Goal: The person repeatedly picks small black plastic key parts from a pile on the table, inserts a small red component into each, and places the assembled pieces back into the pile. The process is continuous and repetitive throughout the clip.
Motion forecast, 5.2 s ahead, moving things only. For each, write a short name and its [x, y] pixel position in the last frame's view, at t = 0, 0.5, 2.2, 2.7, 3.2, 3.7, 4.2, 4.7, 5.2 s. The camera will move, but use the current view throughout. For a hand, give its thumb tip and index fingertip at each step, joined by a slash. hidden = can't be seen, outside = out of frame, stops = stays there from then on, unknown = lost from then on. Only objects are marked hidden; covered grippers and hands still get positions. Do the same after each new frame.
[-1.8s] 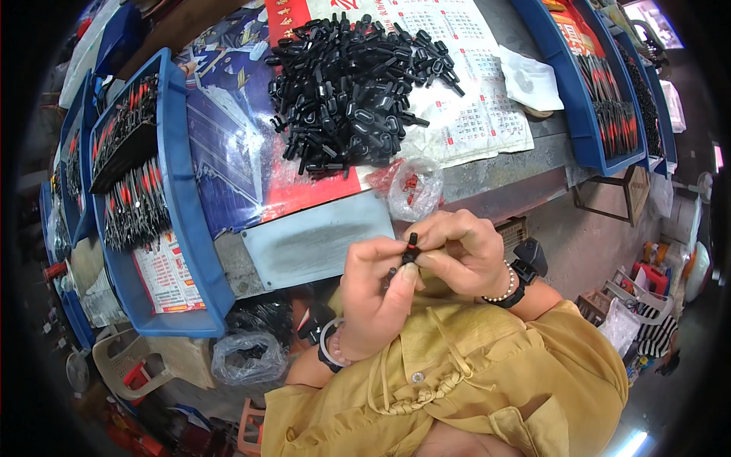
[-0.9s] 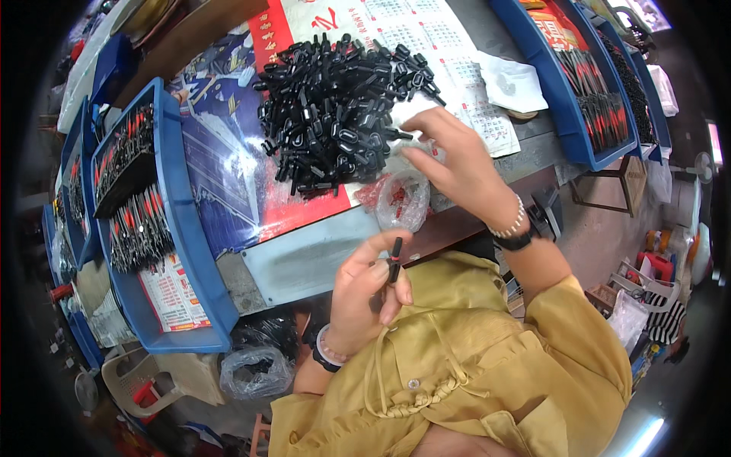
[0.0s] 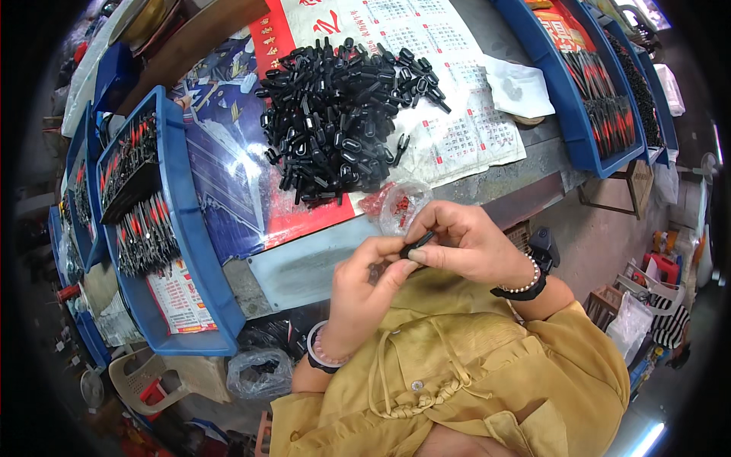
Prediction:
black plastic key part: [416, 244] [376, 253] [401, 272] [396, 272] [393, 267] [386, 271] hidden hidden hidden
black plastic key part: [401, 149] [401, 149] [401, 149] [401, 149] [401, 149] [401, 149] [425, 155] [406, 260] [387, 266]
bunch of black plastic key parts: [375, 272] [340, 280] [382, 303] [371, 307] [363, 303] [353, 286] [365, 299] [369, 284] [350, 286]
left hand: [406, 262]/[405, 247] [369, 270]/[370, 252] [407, 284]/[390, 247] [400, 291]/[383, 263] [394, 288]/[381, 261] [376, 282]/[387, 247] [370, 272]/[385, 283] [397, 268]/[403, 253] [383, 276]/[388, 257]
right hand: [419, 249]/[412, 242] [409, 213]/[405, 206] [413, 263]/[408, 253] [408, 271]/[407, 259] [414, 266]/[406, 255] [426, 208]/[417, 198] [431, 168]/[421, 153] [419, 245]/[412, 241] [414, 213]/[411, 207]

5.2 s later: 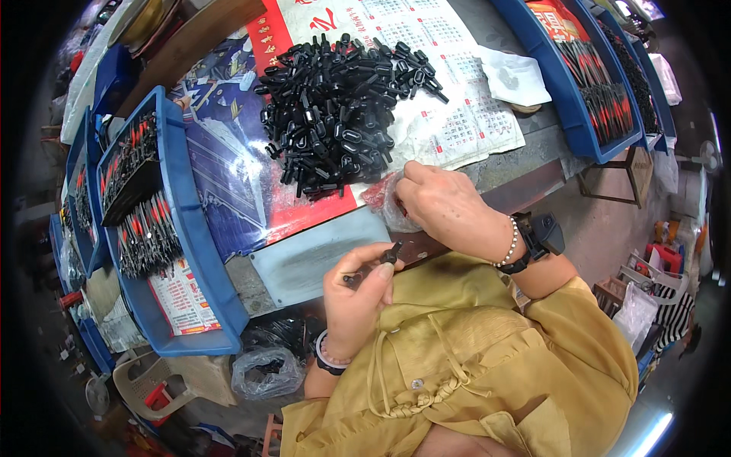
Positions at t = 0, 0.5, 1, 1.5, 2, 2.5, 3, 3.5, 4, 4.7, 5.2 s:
black plastic key part: [391, 255] [396, 255] [394, 248] [392, 249] [406, 269] [405, 271] [406, 267] [402, 262] [395, 263] [389, 248] [382, 242]
bunch of black plastic key parts: [354, 278] [359, 276] [357, 272] [357, 272] [382, 296] [384, 302] [380, 296] [378, 293] [375, 293] [362, 276] [359, 249]
left hand: [387, 266]/[391, 247] [389, 265]/[394, 250] [385, 261]/[394, 248] [384, 261]/[390, 253] [407, 281]/[398, 252] [410, 287]/[393, 256] [406, 281]/[390, 252] [408, 284]/[387, 251] [403, 281]/[386, 263] [390, 266]/[372, 251] [371, 250]/[388, 222]
right hand: [416, 203]/[413, 197] [407, 205]/[407, 197] [414, 201]/[406, 195] [411, 233]/[400, 228] [424, 262]/[423, 253] [417, 268]/[419, 258] [416, 265]/[419, 248] [415, 263]/[412, 248] [414, 264]/[409, 260] [412, 256]/[403, 246] [446, 133]/[447, 124]

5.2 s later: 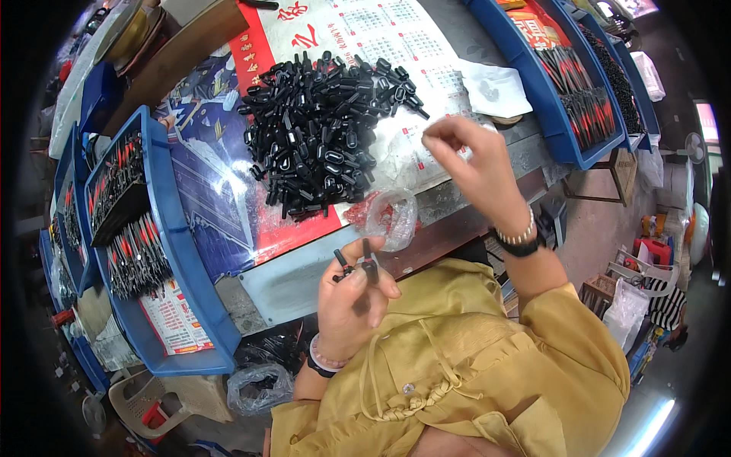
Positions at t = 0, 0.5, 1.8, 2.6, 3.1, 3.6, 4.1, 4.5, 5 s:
black plastic key part: [417, 109] [412, 106] [378, 287] [385, 274] [382, 282] [383, 287] [369, 280] [376, 288] [370, 278]
bunch of black plastic key parts: [345, 268] [337, 276] [339, 303] [349, 303] [352, 312] [360, 320] [340, 318] [362, 321] [339, 309]
left hand: [357, 270]/[372, 241] [349, 269]/[368, 268] [369, 296]/[375, 278] [380, 290]/[381, 272] [382, 297]/[371, 275] [384, 303]/[372, 279] [370, 297]/[354, 269] [381, 299]/[358, 273] [365, 290]/[361, 268]
right hand: [427, 151]/[428, 142] [419, 112]/[422, 105] [388, 216]/[391, 212] [391, 244]/[384, 243] [397, 272]/[385, 264] [394, 287]/[395, 281] [390, 278]/[384, 266] [390, 276]/[383, 264] [393, 268]/[385, 261]

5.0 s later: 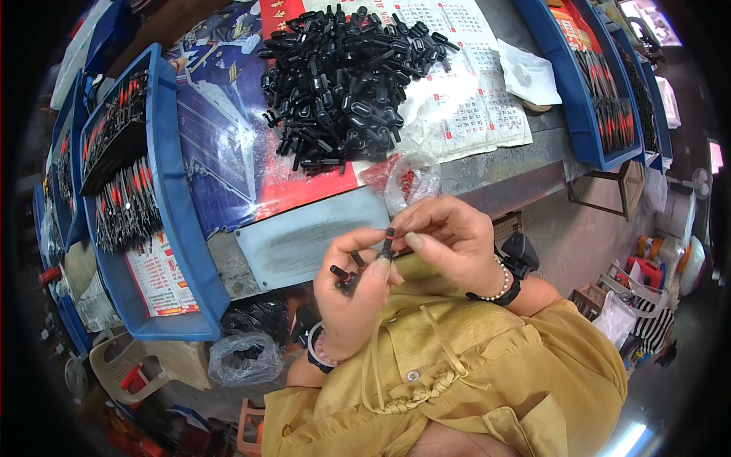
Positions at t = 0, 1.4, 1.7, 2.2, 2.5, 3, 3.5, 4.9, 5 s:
black plastic key part: [386, 244] [371, 224] [371, 227] [373, 233] hidden hidden hidden hidden hidden
black plastic key part: [444, 41] [444, 41] [444, 41] [437, 46] [466, 70] [412, 248] [408, 250] [400, 242] [402, 240]
bunch of black plastic key parts: [347, 278] [348, 248] [358, 242] [351, 256] [358, 256] [360, 264] [363, 270] [361, 263] [362, 262]
left hand: [379, 258]/[377, 234] [369, 240]/[377, 220] [364, 236]/[369, 220] [367, 250]/[380, 219] [364, 244]/[374, 242] [397, 254]/[400, 231] [397, 262]/[404, 247] [392, 256]/[406, 238] [393, 254]/[403, 233]
right hand: [414, 236]/[406, 227] [597, 309]/[583, 317] [510, 82]/[504, 77] [450, 54]/[443, 44] [477, 83]/[471, 64] [437, 241]/[429, 234] [432, 229]/[425, 226] [422, 176]/[425, 173] [422, 179]/[426, 177]

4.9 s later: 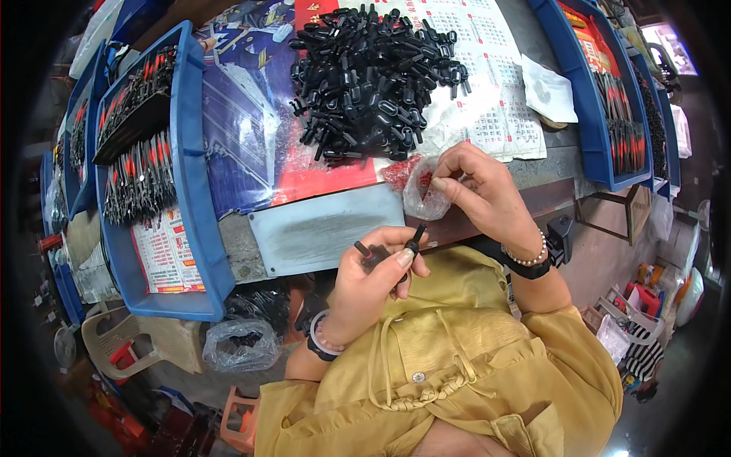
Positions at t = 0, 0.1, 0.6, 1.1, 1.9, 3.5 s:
black plastic key part: [415, 240] [417, 238] [421, 238] [421, 253] [413, 247] hidden
black plastic key part: [464, 80] [464, 80] [464, 80] [464, 80] [464, 80] [439, 232]
bunch of black plastic key parts: [373, 257] [375, 256] [378, 265] [388, 284] [375, 282] [390, 257]
left hand: [405, 253]/[419, 237] [406, 251]/[417, 232] [412, 254]/[411, 234] [418, 267]/[414, 235] [405, 266]/[399, 237] [405, 243]/[415, 234]
right hand: [440, 179]/[443, 176] [440, 182]/[444, 180] [434, 212]/[426, 211] [434, 247]/[438, 238] [432, 245]/[434, 234] [450, 233]/[440, 212]

